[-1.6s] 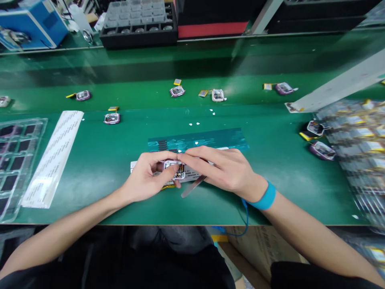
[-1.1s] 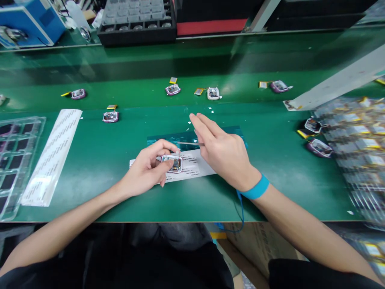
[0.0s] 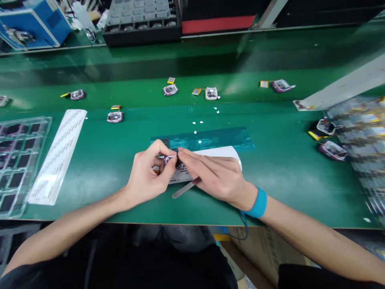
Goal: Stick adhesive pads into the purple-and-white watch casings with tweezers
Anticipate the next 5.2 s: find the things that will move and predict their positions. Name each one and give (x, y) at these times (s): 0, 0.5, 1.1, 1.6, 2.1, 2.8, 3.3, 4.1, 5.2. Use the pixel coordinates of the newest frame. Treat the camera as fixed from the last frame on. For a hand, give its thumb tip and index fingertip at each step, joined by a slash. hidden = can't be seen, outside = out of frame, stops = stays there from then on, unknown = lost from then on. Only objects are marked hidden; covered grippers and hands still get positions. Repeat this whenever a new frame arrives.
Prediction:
metal tweezers: (188, 187) (192, 184) (196, 192) (192, 191) (198, 180) (206, 163) (222, 131) (217, 135) (210, 140)
purple watch casing with battery: (168, 161) (171, 162) (173, 167) (172, 165) (172, 165) (184, 173) (179, 168) (178, 168) (185, 167)
left hand: (176, 159)/(171, 161) (175, 161)/(173, 162) (180, 164)/(171, 166) (179, 163)/(172, 164) (177, 164)/(174, 165) (188, 172)/(191, 165) (181, 167)/(185, 166) (182, 168)/(186, 164) (189, 178)/(194, 159)
right hand: (192, 163)/(178, 156) (193, 160)/(179, 157) (193, 164)/(181, 160) (195, 166)/(183, 162) (180, 159)/(182, 166) (207, 146)/(200, 166) (204, 127)/(203, 139) (206, 137)/(205, 148) (193, 145)/(191, 162)

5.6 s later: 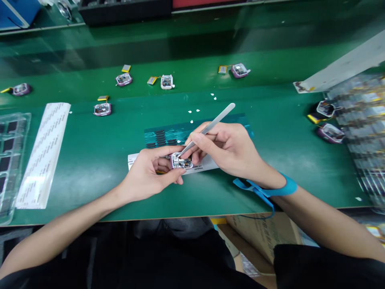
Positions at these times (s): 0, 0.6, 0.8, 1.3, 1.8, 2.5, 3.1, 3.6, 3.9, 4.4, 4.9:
metal tweezers: (207, 129) (235, 119) (205, 127) (202, 146) (204, 140) (224, 159) (201, 181) (197, 183) (199, 185) (203, 179) (200, 175)
purple watch casing with battery: (182, 161) (166, 136) (156, 132) (170, 145) (171, 146) (134, 110) (153, 131) (153, 135) (155, 134) (152, 127) (149, 72)
left hand: (186, 171)/(191, 151) (166, 138)/(169, 131) (155, 128)/(156, 129) (167, 144)/(172, 145) (168, 146)/(173, 147) (137, 114)/(139, 114) (160, 134)/(146, 141) (160, 136)/(147, 145) (166, 135)/(155, 139) (165, 133)/(153, 130) (125, 65)/(127, 69)
right hand: (188, 137)/(187, 156) (207, 122)/(197, 125) (187, 133)/(185, 142) (186, 143)/(175, 145) (184, 141)/(176, 143) (197, 147)/(179, 146) (185, 161)/(171, 162) (181, 164)/(171, 166) (182, 166)/(170, 166) (187, 161)/(173, 162) (187, 157)/(177, 155)

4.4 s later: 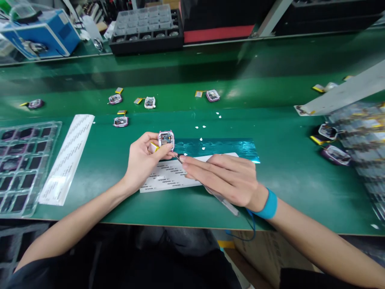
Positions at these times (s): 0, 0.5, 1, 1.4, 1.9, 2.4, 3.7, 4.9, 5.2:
metal tweezers: (208, 189) (205, 185) (205, 191) (205, 186) (211, 164) (204, 168) (206, 173) (195, 185) (191, 185)
purple watch casing with battery: (166, 140) (166, 97) stops
white watch casing with battery: (150, 103) (150, 103) (150, 103) (142, 100) (200, 156) (180, 162) (179, 167) stops
left hand: (175, 145)/(165, 142) (144, 86)/(145, 89) (113, 121)/(98, 127) (141, 104)/(139, 98) (195, 157)/(186, 150) (189, 160)/(174, 159) (189, 166)/(191, 161) (188, 162)/(184, 157) (186, 166)/(182, 162)
right hand: (194, 171)/(181, 171) (194, 168)/(185, 165) (194, 172)/(186, 169) (193, 169)/(185, 165) (192, 159)/(191, 151) (189, 164)/(189, 160) (199, 161)/(184, 158) (204, 164)/(186, 159) (202, 166)/(183, 154)

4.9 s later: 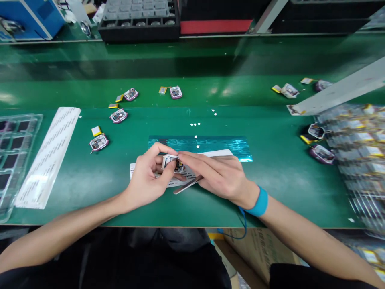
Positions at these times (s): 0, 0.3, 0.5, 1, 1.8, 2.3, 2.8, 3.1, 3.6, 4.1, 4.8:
metal tweezers: (188, 185) (184, 185) (182, 186) (203, 151) (212, 144) (208, 143) (228, 124) (212, 140) (209, 143) (209, 142) (201, 138)
white watch casing with battery: (171, 163) (173, 164) (171, 165) (177, 165) (188, 170) (188, 171) (174, 167) (178, 171) (178, 171) (177, 171) (159, 137)
left hand: (181, 161)/(177, 156) (179, 165)/(175, 161) (178, 164)/(174, 164) (183, 169)/(181, 160) (182, 173)/(189, 170) (181, 172)/(190, 168) (181, 165)/(188, 165) (186, 179)/(192, 168) (187, 180)/(191, 172) (185, 178)/(191, 172) (150, 135)/(156, 137)
right hand: (198, 163)/(179, 158) (196, 165)/(176, 153) (194, 167)/(173, 155) (178, 164)/(180, 165) (202, 142)/(202, 151) (198, 149)/(201, 157) (218, 123)/(209, 134) (198, 144)/(194, 156) (192, 148)/(190, 160) (189, 150)/(189, 160) (187, 140)/(182, 150)

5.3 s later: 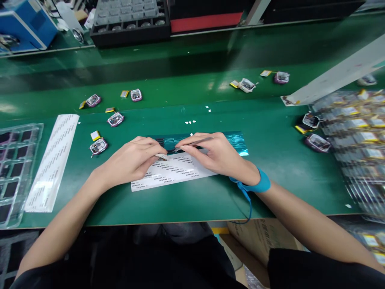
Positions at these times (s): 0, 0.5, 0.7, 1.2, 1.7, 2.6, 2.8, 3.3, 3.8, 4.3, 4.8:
metal tweezers: (196, 142) (194, 153) (202, 139) (203, 167) (196, 182) (200, 177) (200, 173) (194, 166) (192, 167) (192, 162) (195, 168)
white watch casing with battery: (161, 156) (164, 157) (165, 160) (153, 137) (150, 139) (156, 142) (153, 139) (132, 97) stops
purple watch casing with battery: (136, 95) (136, 95) (136, 95) (136, 95) (136, 95) (136, 95) (136, 95) (117, 97) (106, 99) (173, 153) (169, 159)
left hand: (156, 156)/(169, 157) (160, 156)/(171, 158) (163, 159)/(173, 163) (157, 137)/(158, 143) (158, 140)/(144, 149) (167, 143)/(154, 148) (165, 144)/(154, 146) (131, 93)/(131, 96) (115, 100)/(103, 94) (175, 157)/(178, 141) (175, 153)/(170, 149)
right hand: (182, 148)/(177, 154) (183, 152)/(172, 153) (190, 141)/(179, 136) (190, 159)/(172, 159) (180, 168)/(171, 165) (185, 164)/(170, 163) (184, 162)/(173, 160) (185, 160)/(172, 159) (185, 160)/(175, 158) (188, 153)/(176, 148) (187, 157)/(185, 159)

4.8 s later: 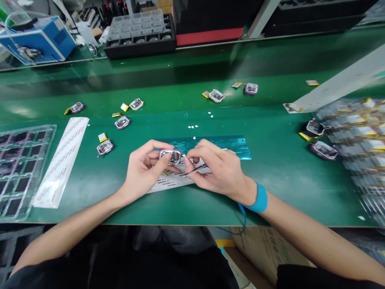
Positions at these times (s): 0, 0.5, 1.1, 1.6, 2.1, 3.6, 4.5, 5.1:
metal tweezers: (196, 169) (189, 179) (204, 164) (200, 174) (200, 152) (217, 140) (205, 152) (207, 141)
purple watch casing with battery: (170, 157) (168, 162) (167, 162) (167, 164) (167, 163) (176, 167) (183, 170) (183, 171)
left hand: (177, 154)/(173, 151) (178, 160)/(174, 156) (177, 161)/(172, 153) (177, 165)/(181, 159) (177, 161)/(178, 157) (184, 167)/(182, 164) (185, 172)/(188, 171) (186, 174)/(190, 172)
right hand: (189, 159)/(187, 161) (189, 162)/(176, 162) (182, 161)/(179, 155) (184, 161)/(178, 158) (194, 145)/(183, 138) (195, 141)/(187, 156) (191, 156)/(199, 171) (197, 139)/(200, 155)

